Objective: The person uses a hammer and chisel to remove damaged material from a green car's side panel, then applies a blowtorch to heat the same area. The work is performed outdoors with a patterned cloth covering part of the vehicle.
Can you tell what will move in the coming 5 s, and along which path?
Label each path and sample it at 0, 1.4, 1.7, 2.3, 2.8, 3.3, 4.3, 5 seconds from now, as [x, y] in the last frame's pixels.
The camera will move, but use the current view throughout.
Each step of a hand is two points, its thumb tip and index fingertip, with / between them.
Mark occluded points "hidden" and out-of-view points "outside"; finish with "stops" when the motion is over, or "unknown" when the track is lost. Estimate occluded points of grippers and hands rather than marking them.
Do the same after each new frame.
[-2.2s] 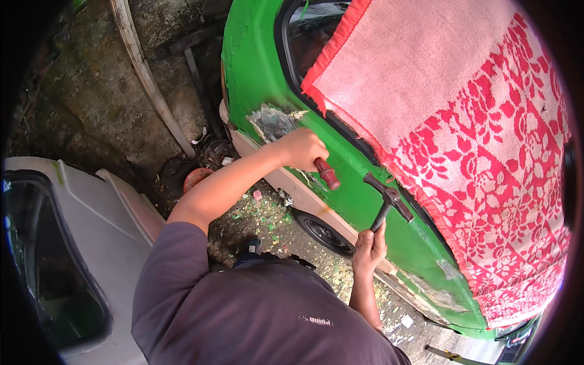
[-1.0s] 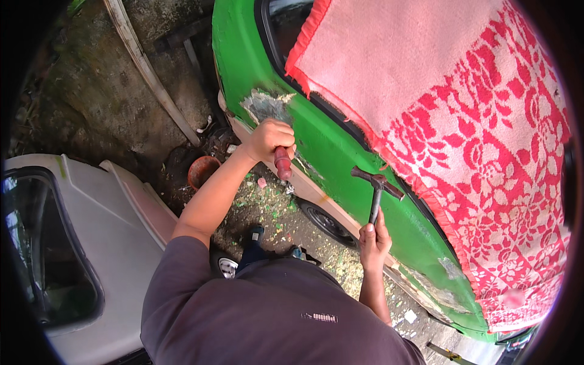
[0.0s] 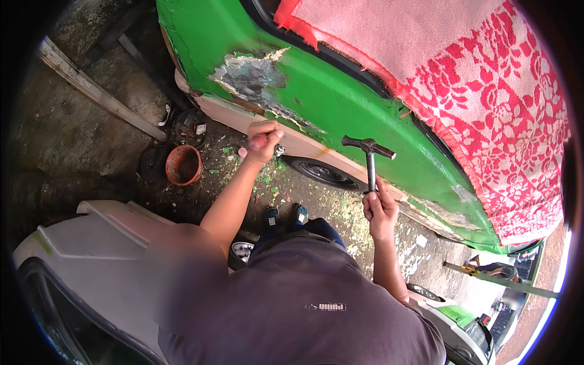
metal hammer: [370, 164] [378, 174] [378, 168] [378, 183] [365, 181] [366, 164] [359, 183] [370, 243]
red-handled screwdriver (chisel): [262, 141] [321, 146] [335, 154] [328, 145] [312, 158] [290, 163] [307, 248] [352, 296]
left hand: [282, 133]/[269, 139] [324, 146]/[315, 144] [336, 153]/[327, 152] [329, 145]/[323, 143] [314, 154]/[307, 153] [295, 162]/[286, 161] [300, 240]/[291, 240] [345, 283]/[338, 281]
right hand: [370, 194]/[374, 175] [376, 196]/[378, 181] [378, 195]/[381, 176] [372, 201]/[373, 189] [366, 200]/[368, 183] [367, 188]/[368, 174] [365, 191]/[358, 186] [376, 237]/[374, 237]

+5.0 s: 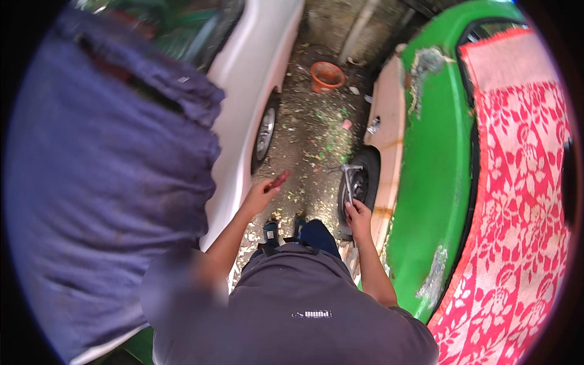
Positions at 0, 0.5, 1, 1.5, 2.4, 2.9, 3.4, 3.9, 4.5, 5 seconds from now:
metal hammer: [349, 183] [297, 214] [255, 264] [211, 277] [192, 254] [189, 253] [188, 259] stops
red-handled screwdriver (chisel): [274, 184] [240, 248] [210, 296] [195, 303] [183, 284] stops
left hand: [278, 190]/[276, 185] [242, 251]/[238, 245] [215, 295]/[212, 291] [203, 301]/[201, 299] [191, 282]/[189, 280] [190, 283]/[185, 281] [187, 300]/[184, 299] [185, 314]/[181, 314] [171, 307]/[167, 310] [173, 304]/[168, 306]
right hand: [347, 203]/[344, 204] [308, 226]/[306, 225] [272, 268]/[277, 270] [227, 280]/[232, 281] [204, 256]/[202, 249] [204, 252]/[197, 247] [194, 266]/[187, 261] [188, 290]/[184, 288] [189, 295]/[187, 288] [192, 290]/[189, 285]

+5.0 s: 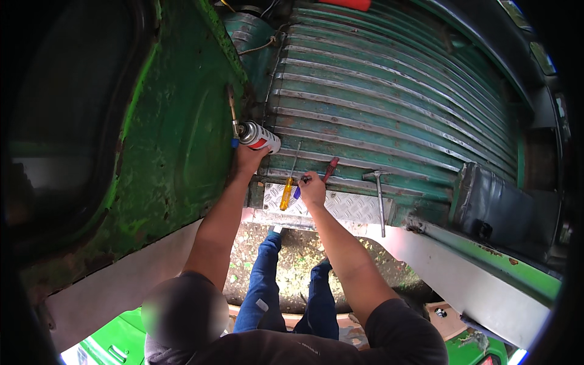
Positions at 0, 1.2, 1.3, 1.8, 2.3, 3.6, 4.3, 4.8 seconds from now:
gas canister blowtorch: [256, 137] [403, 329] [403, 343] outside outside outside outside outside
blue lighter: [299, 190] [409, 348] [404, 359] outside hidden outside outside outside
left hand: [269, 148]/[257, 134] [371, 316]/[397, 288] [372, 328]/[403, 302] outside/[404, 357] outside/[420, 359] [406, 361]/[424, 355] [406, 358]/[424, 352] [408, 358]/[423, 348]
right hand: [299, 181]/[306, 175] [412, 334]/[415, 330] [407, 346]/[411, 343] outside outside outside outside outside

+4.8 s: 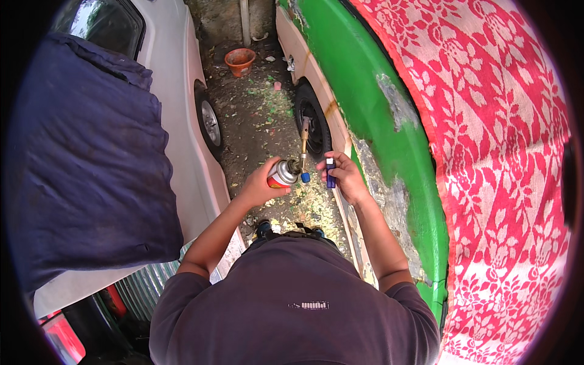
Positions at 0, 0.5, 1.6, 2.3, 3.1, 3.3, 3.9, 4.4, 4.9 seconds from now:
gas canister blowtorch: [282, 174] [269, 190] [265, 184] [268, 183] [282, 159] stops
blue lighter: [330, 173] [329, 159] [316, 157] [317, 148] [325, 167] [326, 166] [326, 166] [326, 166] [323, 174]
left hand: [289, 191]/[280, 159] [267, 206]/[277, 173] [265, 200]/[274, 168] [266, 200]/[276, 169] [286, 175]/[279, 144] [288, 173]/[280, 143] stops
right hand: [329, 169]/[324, 157] [331, 140]/[323, 154] [326, 141]/[310, 153] [321, 134]/[312, 146] [307, 164]/[310, 170] [309, 162]/[311, 170] [311, 162]/[310, 170] [313, 161]/[310, 170] [316, 159]/[311, 169]

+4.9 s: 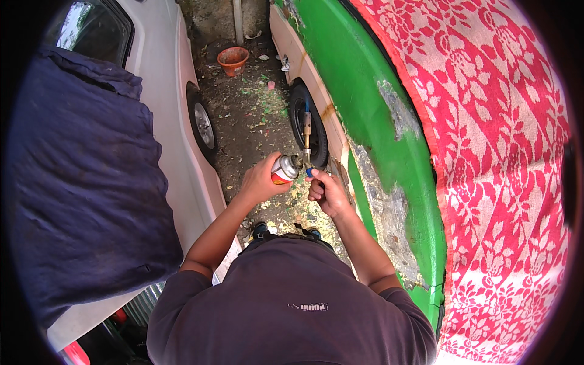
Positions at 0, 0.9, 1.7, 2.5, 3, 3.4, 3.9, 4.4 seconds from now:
gas canister blowtorch: [284, 170] hidden [296, 175] [311, 183] stops
blue lighter: [322, 184] [330, 177] [344, 188] [381, 220] [383, 220] [381, 221] [381, 220] [370, 213]
right hand: [315, 170]/[310, 180] [315, 171]/[313, 180] [333, 181]/[328, 187] [371, 213]/[366, 217] [374, 212]/[369, 216] [372, 213]/[366, 217] [373, 213]/[368, 216] [372, 211]/[366, 205]

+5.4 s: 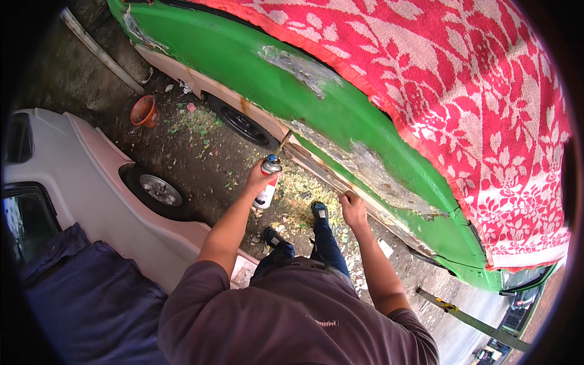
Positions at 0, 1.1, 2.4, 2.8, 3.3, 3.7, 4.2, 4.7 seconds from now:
gas canister blowtorch: [269, 174] [265, 175] [277, 180] [281, 181] [284, 184] [285, 181] [297, 184] [301, 191]
blue lighter: [347, 197] [346, 188] [359, 209] [363, 212] [363, 210] [360, 212] [363, 217] [379, 226]
left hand: [279, 173]/[273, 163] [274, 174]/[269, 163] [288, 181]/[284, 171] [290, 182]/[287, 172] [294, 188]/[292, 173] [294, 187]/[294, 170] [303, 194]/[304, 173] [310, 199]/[308, 180]
right hand: [343, 194]/[342, 199] [335, 187]/[343, 190] [347, 206]/[352, 209] [352, 210]/[357, 213] [352, 207]/[357, 211] [350, 208]/[355, 214] [353, 213]/[357, 218] [371, 223]/[373, 227]

